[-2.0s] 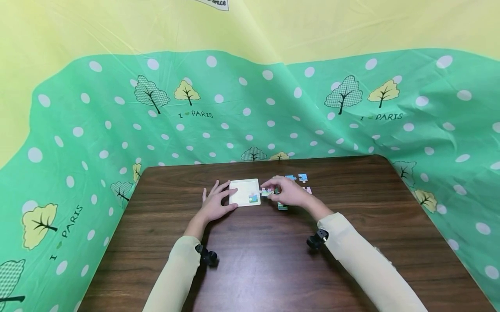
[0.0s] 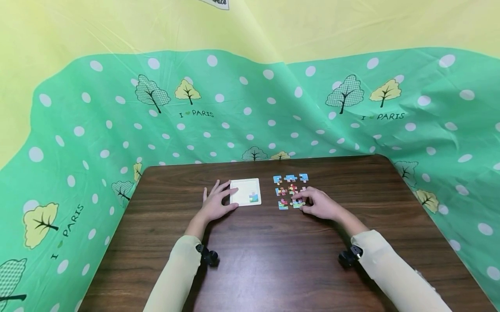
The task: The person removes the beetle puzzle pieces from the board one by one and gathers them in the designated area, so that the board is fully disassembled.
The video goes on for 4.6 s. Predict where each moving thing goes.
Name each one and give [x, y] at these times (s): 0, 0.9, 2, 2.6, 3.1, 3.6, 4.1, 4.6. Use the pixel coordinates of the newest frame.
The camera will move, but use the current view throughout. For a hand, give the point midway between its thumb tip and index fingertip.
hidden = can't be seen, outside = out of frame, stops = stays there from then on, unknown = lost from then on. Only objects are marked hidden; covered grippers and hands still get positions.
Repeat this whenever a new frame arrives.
right hand: [303, 204] [303, 205] [286, 197] [263, 196] [253, 195] stops

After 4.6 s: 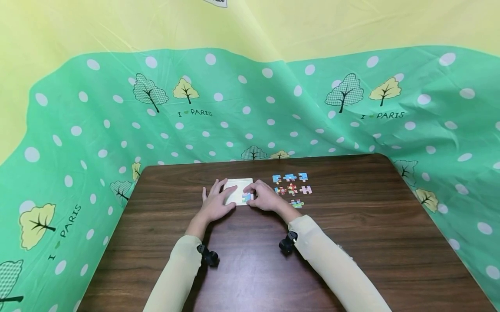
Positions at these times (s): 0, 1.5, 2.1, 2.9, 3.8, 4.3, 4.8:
blue and green corner puzzle piece: [248, 198] [248, 197] [249, 196] [250, 196] [251, 194] [261, 192] [276, 191]
right hand: [252, 198] [253, 198] [254, 197] [254, 198] [257, 196] [267, 195] [282, 193]

